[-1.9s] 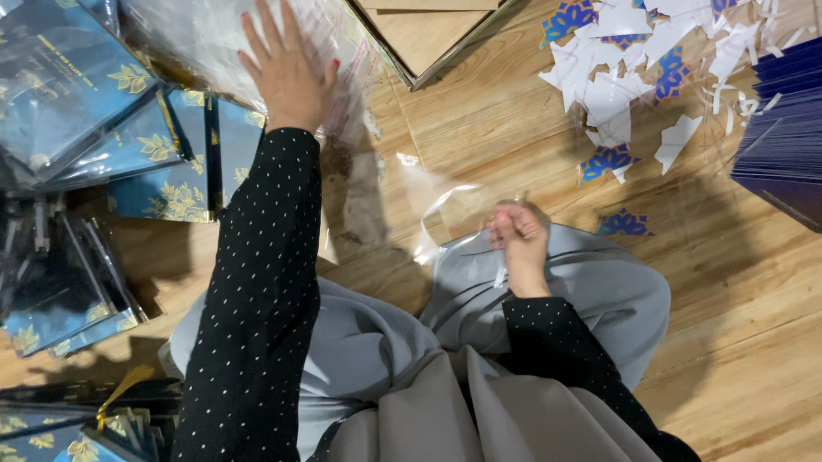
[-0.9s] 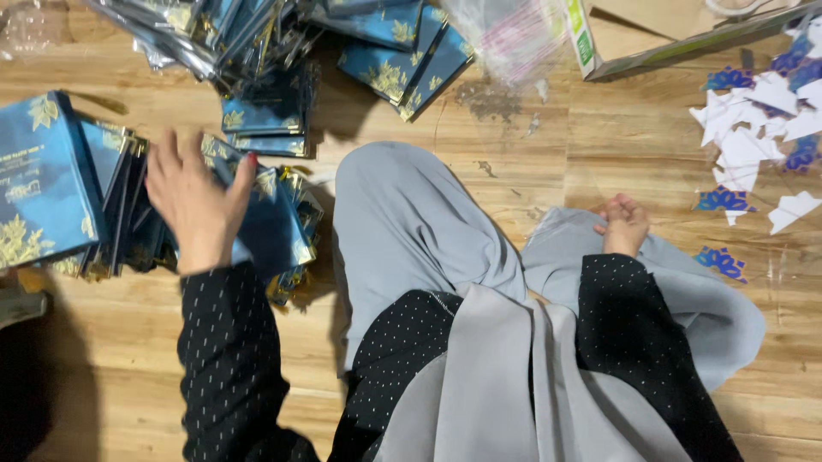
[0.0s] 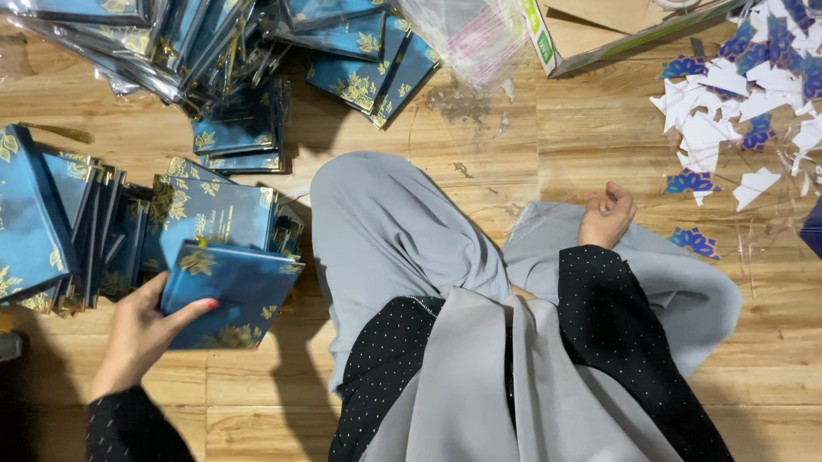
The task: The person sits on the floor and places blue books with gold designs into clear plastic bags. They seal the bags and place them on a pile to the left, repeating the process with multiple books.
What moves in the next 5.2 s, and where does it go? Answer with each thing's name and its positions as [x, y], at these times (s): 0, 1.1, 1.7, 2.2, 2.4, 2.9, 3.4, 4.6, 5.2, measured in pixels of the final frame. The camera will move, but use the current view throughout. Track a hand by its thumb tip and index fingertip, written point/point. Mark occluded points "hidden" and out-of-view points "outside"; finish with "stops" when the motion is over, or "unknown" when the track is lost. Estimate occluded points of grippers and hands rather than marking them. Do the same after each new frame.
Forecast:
blue book with gold leaves and tassel: [231, 298] [544, 149] [552, 167] [572, 198] [572, 215] [562, 219] [565, 210] [536, 209] [546, 212]
left hand: [211, 303]/[201, 284] [558, 186]/[556, 178] [534, 170]/[524, 165] [592, 183]/[602, 155] [529, 194]/[515, 188] [510, 172]/[509, 170] [532, 177]/[548, 161] [499, 149]/[499, 156] [561, 154]/[570, 149]
right hand: [595, 198]/[611, 187] [606, 160]/[566, 167] [575, 207]/[581, 194] [580, 205]/[599, 182] [610, 211]/[612, 198] [602, 210]/[599, 208] [600, 212]/[597, 207] [574, 209]/[568, 205] [576, 214]/[568, 213]

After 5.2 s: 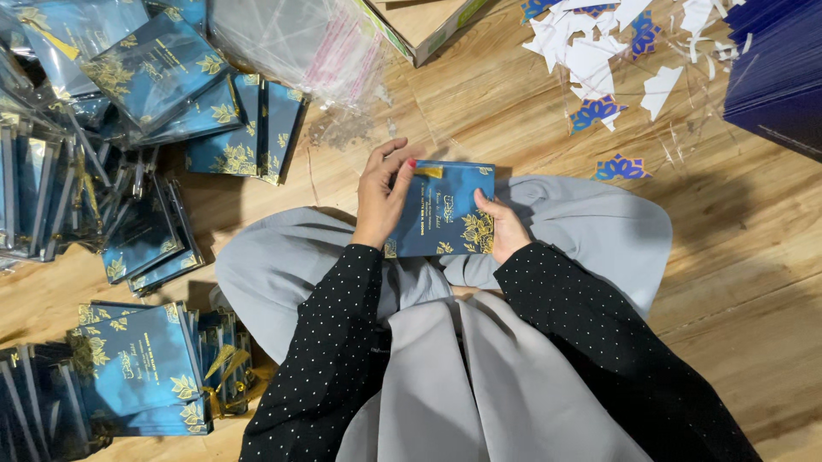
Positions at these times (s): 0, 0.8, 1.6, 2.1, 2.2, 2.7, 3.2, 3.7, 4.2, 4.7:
blue book with gold leaves and tassel: [441, 209] [446, 202] [559, 137] [529, 142] [528, 143] [525, 141] [509, 158] [497, 173] [480, 188] [499, 172]
clear plastic bag: [417, 141] [417, 141] [398, 162] [391, 172] [391, 169] [226, 66] [363, 139] [336, 151] [358, 154] [371, 150]
left hand: [411, 160]/[420, 150] [424, 164]/[415, 165] [467, 211]/[435, 181] [437, 191]/[432, 189] [436, 186]/[432, 181] [145, 69]/[135, 41] [404, 159]/[398, 158] [424, 177]/[405, 165] [424, 173]/[419, 171] [436, 182]/[434, 181]
right hand: [481, 192]/[477, 193] [457, 168]/[503, 161] [577, 112]/[555, 128] [544, 95]/[547, 122] [547, 100]/[548, 123] [549, 116]/[543, 111] [504, 125]/[525, 145] [488, 142]/[537, 149] [474, 158]/[528, 154] [496, 144]/[553, 149]

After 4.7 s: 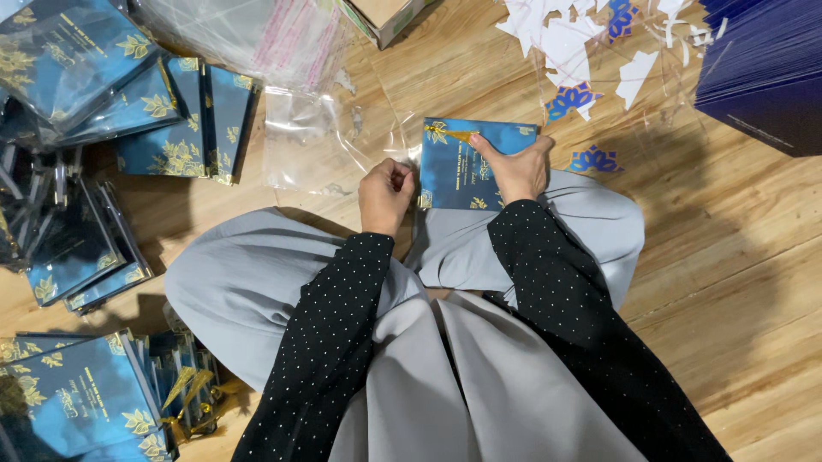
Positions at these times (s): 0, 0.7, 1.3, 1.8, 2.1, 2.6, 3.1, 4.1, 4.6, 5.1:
blue book with gold leaves and tassel: [475, 166] [479, 161] [466, 175] [468, 176] [461, 178] [456, 180] stops
clear plastic bag: [337, 144] [342, 156] [332, 180] [338, 188] [336, 193] [342, 194] [337, 196] [336, 198] stops
left hand: [409, 177]/[407, 175] [413, 171]/[411, 171] [404, 174]/[402, 177] [401, 164]/[391, 142] [394, 166]/[400, 168] [390, 153]/[401, 151] [395, 160]/[403, 146] [400, 158]/[406, 133] [400, 154]/[413, 133] [395, 155]/[404, 139]
right hand: [473, 137]/[531, 140] [479, 136]/[537, 142] [465, 148]/[524, 144] [465, 148]/[523, 143] [458, 150]/[517, 141] [453, 152]/[509, 141] stops

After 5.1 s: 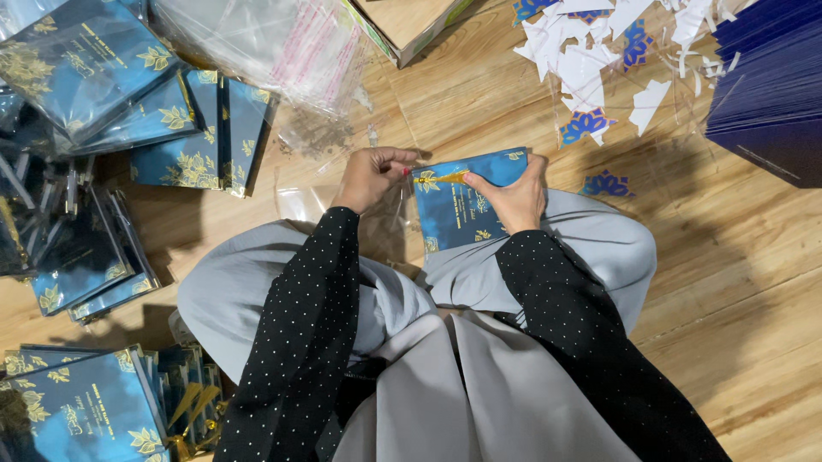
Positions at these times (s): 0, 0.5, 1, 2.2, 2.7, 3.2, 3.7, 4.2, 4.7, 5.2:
blue book with gold leaves and tassel: [467, 200] [472, 198] [471, 198] [474, 198] [472, 198] [472, 200] [472, 199] [473, 199] [471, 198] [462, 166]
clear plastic bag: [347, 216] [348, 212] [347, 215] [349, 195] [347, 194] [355, 202] [348, 201] [350, 205] [360, 197] [402, 138]
left hand: [409, 170]/[419, 154] [420, 165]/[427, 143] [413, 160]/[419, 139] [424, 159]/[431, 131] [424, 153]/[435, 134] [411, 170]/[418, 146] [406, 144]/[414, 126] [417, 172]/[421, 162] [427, 166]/[430, 160] [393, 136]/[309, 137]
right hand: [468, 176]/[523, 159] [471, 173]/[528, 158] [470, 171]/[528, 156] [481, 173]/[538, 156] [478, 176]/[537, 155] [477, 179]/[530, 159] [476, 177]/[531, 158] [476, 176]/[532, 159] [483, 167]/[519, 158] [518, 152]/[521, 159]

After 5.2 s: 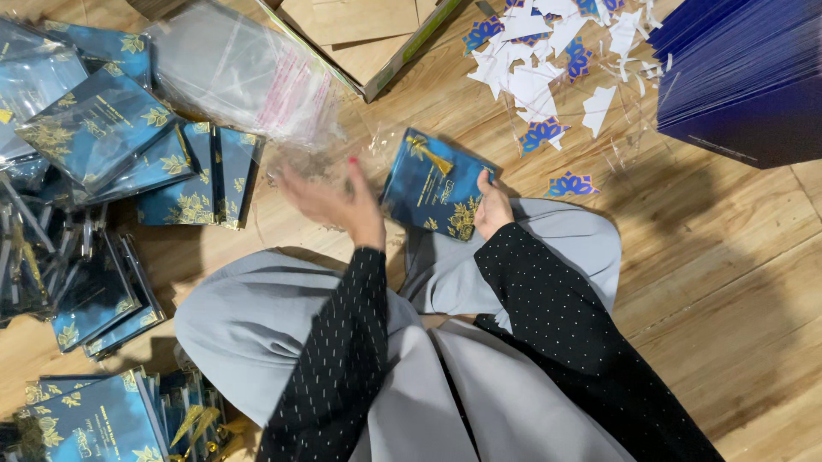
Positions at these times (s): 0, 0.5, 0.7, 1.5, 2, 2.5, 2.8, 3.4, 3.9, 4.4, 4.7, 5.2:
blue book with gold leaves and tassel: [437, 184] [412, 195] [425, 225] [423, 233] [423, 234] [427, 229] [422, 229] [421, 227] [426, 230] [419, 223] [394, 201] [391, 209]
clear plastic bag: [379, 164] [404, 161] [417, 186] [411, 186] [413, 194] [417, 199] [412, 197] [411, 196] [418, 195] [408, 190] [383, 172] [380, 181]
left hand: [353, 157]/[282, 165] [370, 171]/[372, 167] [395, 188]/[392, 191] [381, 221]/[376, 220] [389, 229]/[384, 222] [383, 220]/[377, 210] [388, 230]/[388, 224] [393, 228]/[391, 222] [388, 222]/[387, 217] [382, 225]/[378, 216] [355, 204]/[351, 195] [337, 197]/[351, 191]
right hand: [484, 165]/[491, 172] [469, 177]/[492, 165] [461, 176]/[459, 169] [449, 196]/[448, 194] [447, 210]/[449, 199] [444, 214]/[447, 202] [446, 197]/[446, 198] [449, 216]/[448, 210] [445, 209]/[446, 202] [444, 216]/[440, 206] [434, 222]/[432, 214] [432, 223]/[429, 218]

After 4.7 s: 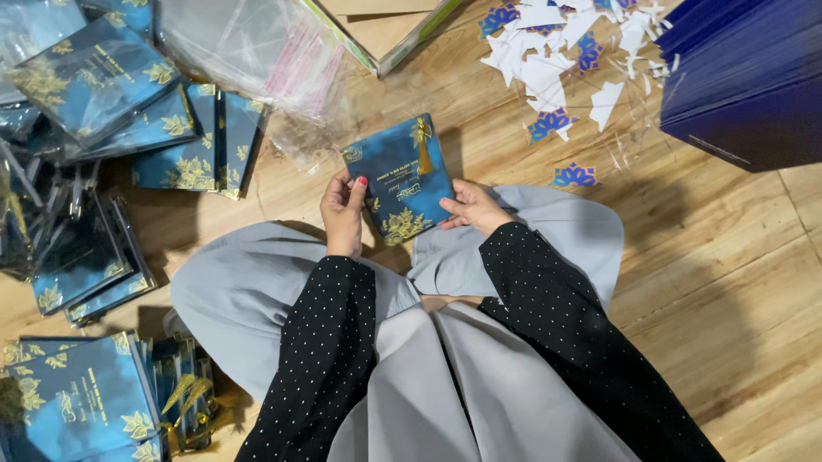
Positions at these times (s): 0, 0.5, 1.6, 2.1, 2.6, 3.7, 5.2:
blue book with gold leaves and tassel: [401, 178] [398, 185] [443, 161] stops
clear plastic bag: [392, 148] [389, 156] [447, 110] [443, 132] [443, 135] [441, 148] [440, 154]
left hand: [363, 178]/[358, 168] [348, 167]/[359, 164] [409, 179]/[403, 172] [410, 177]/[402, 171] [415, 172]/[408, 152] [403, 127]/[400, 123] [412, 176]/[401, 168]
right hand: [438, 203]/[436, 195] [437, 203]/[433, 199] [454, 186]/[471, 170] [476, 166]/[479, 161] [475, 163]/[477, 152] [452, 190]/[463, 178] [482, 170]/[489, 170]

